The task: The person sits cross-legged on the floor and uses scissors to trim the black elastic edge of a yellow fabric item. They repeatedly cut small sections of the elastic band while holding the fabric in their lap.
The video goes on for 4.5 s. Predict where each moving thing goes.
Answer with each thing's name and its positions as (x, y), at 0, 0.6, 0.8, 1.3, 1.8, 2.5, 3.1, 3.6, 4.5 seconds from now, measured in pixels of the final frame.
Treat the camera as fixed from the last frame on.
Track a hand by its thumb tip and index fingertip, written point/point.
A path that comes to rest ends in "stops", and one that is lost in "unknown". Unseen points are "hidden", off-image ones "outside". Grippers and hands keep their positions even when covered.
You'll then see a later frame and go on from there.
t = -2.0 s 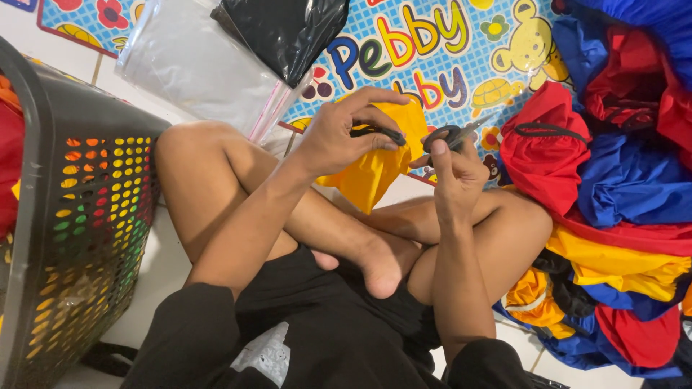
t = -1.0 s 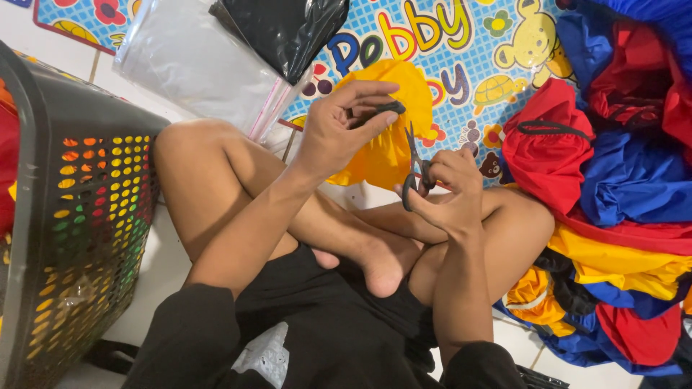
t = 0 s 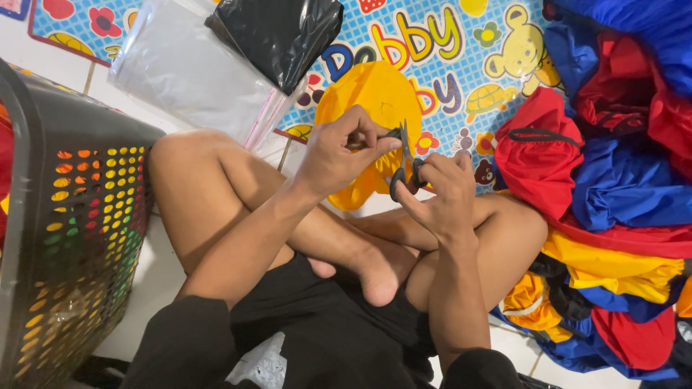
yellow fabric cover with black elastic edge: (373, 119) (365, 118) (367, 124) (376, 124) (375, 184) (383, 168) (382, 171) (380, 174) (378, 168)
black-handled scissors: (407, 165) (408, 167) (431, 171) (506, 129) (439, 134) (455, 130) (454, 130) (443, 134) (476, 153)
left hand: (394, 143)/(371, 146) (391, 149)/(370, 151) (389, 139)/(378, 139) (387, 136)/(402, 135) (394, 144)/(411, 136) (391, 163)/(396, 157) (385, 134)/(395, 141) (394, 161)/(402, 155) (400, 163)/(404, 159)
right hand: (397, 176)/(417, 194) (402, 182)/(422, 192) (414, 170)/(416, 183) (501, 157)/(480, 130) (396, 169)/(429, 154) (409, 165)/(443, 152) (415, 163)/(444, 153) (427, 167)/(453, 160) (401, 173)/(435, 171)

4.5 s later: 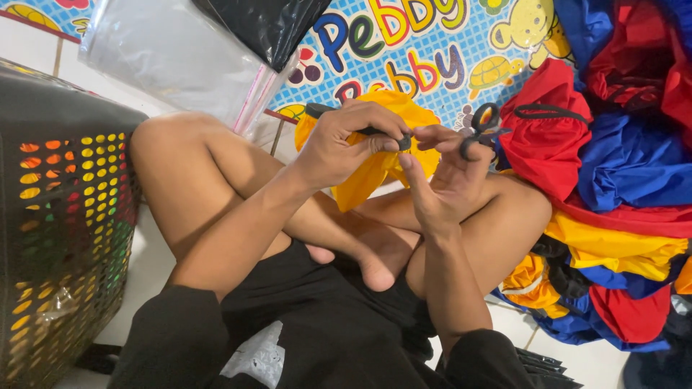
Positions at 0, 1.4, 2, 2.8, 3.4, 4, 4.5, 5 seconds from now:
yellow fabric cover with black elastic edge: (376, 149) (379, 142) (376, 146) (374, 148) (375, 148) (382, 149) (368, 137) (362, 132)
black-handled scissors: (483, 132) (462, 121) (453, 118) (452, 120) (453, 122) (482, 124) (412, 170) (401, 166)
left hand: (400, 144)/(405, 140) (405, 154)/(405, 141) (402, 149)/(403, 129) (391, 146)/(394, 146) (388, 147)/(398, 146) (386, 144)/(395, 137) (377, 137)/(376, 127) (376, 134)/(370, 128)
right hand: (400, 155)/(438, 152) (415, 137)/(435, 145) (411, 135)/(429, 142) (410, 137)/(427, 144) (411, 139)/(428, 145) (451, 135)/(449, 125) (412, 193)/(424, 184) (399, 186)/(412, 183)

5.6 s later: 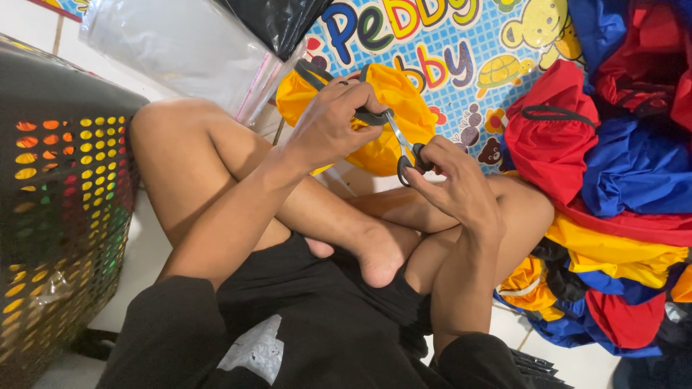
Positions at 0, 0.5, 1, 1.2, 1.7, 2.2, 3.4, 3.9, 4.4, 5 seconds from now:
yellow fabric cover with black elastic edge: (370, 119) (374, 122) (399, 132) (397, 131) (384, 119) (381, 121) (364, 120) (359, 112) (363, 122) (364, 130)
black-handled scissors: (405, 151) (423, 146) (481, 116) (450, 133) (430, 146) (428, 150) (410, 156) stops
left hand: (384, 120)/(377, 113) (386, 121)/(378, 112) (392, 117)/(395, 88) (389, 107)/(394, 89) (399, 124)/(400, 97) (398, 134)/(383, 130) (397, 138)/(394, 123) (391, 128)/(390, 119) (388, 115)/(388, 114) (384, 111)/(383, 116)
right hand: (405, 171)/(425, 175) (418, 165)/(434, 171) (467, 124)/(458, 139) (437, 142)/(452, 152) (419, 166)/(431, 165) (417, 172)/(431, 170) (401, 178)/(418, 175) (405, 166)/(421, 173) (412, 167)/(426, 171) (411, 170)/(422, 173)

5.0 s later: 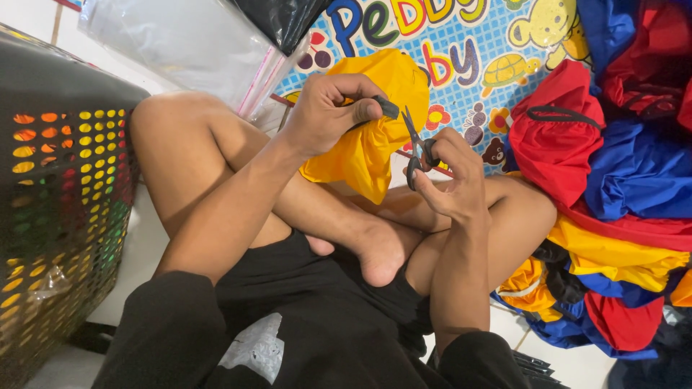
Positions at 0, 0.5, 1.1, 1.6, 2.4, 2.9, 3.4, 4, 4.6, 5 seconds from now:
yellow fabric cover with black elastic edge: (368, 125) (369, 126) (371, 128) (372, 98) (359, 96) (358, 99) (369, 102) (362, 105) (371, 106) (377, 151)
black-handled scissors: (416, 149) (414, 149) (411, 146) (429, 147) (407, 144) (407, 141) (419, 145) (411, 141) (475, 104) (435, 108)
left hand: (388, 107)/(387, 111) (390, 104)/(388, 111) (396, 111)/(393, 117) (398, 117)/(393, 100) (393, 115)/(388, 106) (392, 114)/(388, 102) (395, 108)/(396, 96) (398, 113)/(400, 100) (391, 107)/(400, 87) (402, 138)/(432, 102)
right hand: (414, 167)/(425, 170) (411, 166)/(424, 171) (406, 163)/(418, 169) (418, 161)/(429, 168) (403, 162)/(419, 168) (406, 155)/(419, 164) (407, 161)/(420, 165) (404, 159)/(421, 164) (504, 118)/(477, 112) (414, 145)/(435, 124)

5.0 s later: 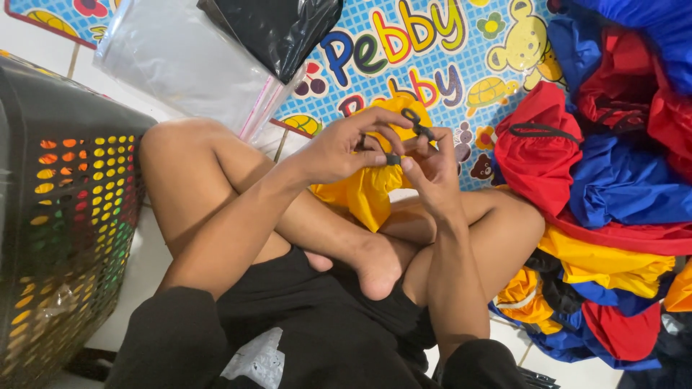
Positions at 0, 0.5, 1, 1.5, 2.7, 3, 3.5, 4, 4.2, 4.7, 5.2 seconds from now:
yellow fabric cover with black elastic edge: (368, 168) (371, 156) (377, 158) (378, 155) (382, 155) (380, 156) (383, 158) (387, 157) (375, 158) (370, 154) (386, 162)
black-handled scissors: (419, 126) (416, 130) (422, 141) (449, 135) (436, 139) (433, 141) (502, 140) (522, 138) (459, 138) (428, 138) (503, 140)
left hand: (389, 155)/(414, 120) (381, 128)/(391, 103) (396, 156)/(385, 158) (375, 130)/(376, 141) (374, 120)/(391, 107) (383, 137)/(377, 142) (341, 91)/(334, 110) (330, 83)/(330, 100) (352, 118)/(358, 128) (389, 138)/(382, 139) (353, 106)/(352, 122)
right hand: (403, 161)/(421, 141) (381, 169)/(416, 145) (390, 171)/(427, 158) (429, 151)/(454, 152) (421, 155)/(446, 159) (414, 152)/(437, 157) (482, 147)/(509, 162) (500, 143)/(526, 160) (440, 147)/(466, 157) (416, 139)/(436, 147) (491, 146)/(513, 163)

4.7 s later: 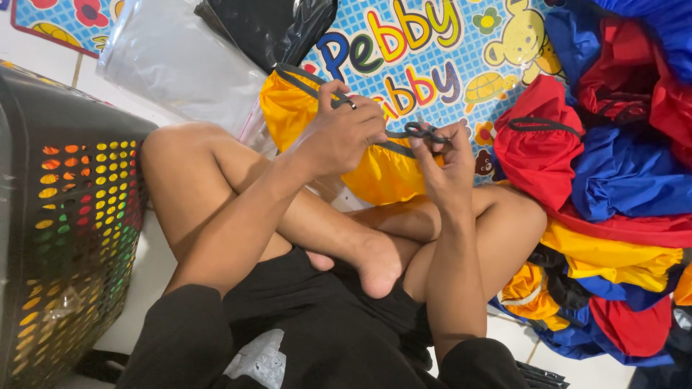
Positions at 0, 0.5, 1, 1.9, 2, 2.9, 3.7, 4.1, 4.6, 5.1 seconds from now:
yellow fabric cover with black elastic edge: (370, 151) (385, 158) (370, 154) (393, 163) (393, 164) (390, 167) (377, 155) (383, 153) (409, 155) (391, 162)
black-handled scissors: (427, 134) (502, 134) (430, 136) (516, 133) (517, 133) (471, 135) (409, 137) (438, 131) (507, 135) (438, 138)
left hand: (388, 135)/(381, 136) (350, 104)/(350, 120) (380, 132)/(382, 129) (350, 109)/(346, 122) (347, 108)/(344, 122) (384, 135)/(365, 141) (389, 159)/(383, 149) (369, 122)/(362, 130) (361, 112)/(351, 121) (372, 128)/(362, 135)
right hand: (415, 136)/(436, 143) (490, 140)/(513, 157) (422, 138)/(441, 149) (504, 138)/(528, 157) (506, 138)/(530, 156) (455, 140)/(484, 146) (401, 144)/(419, 151) (423, 138)/(447, 143) (489, 134)/(516, 150) (426, 142)/(449, 150)

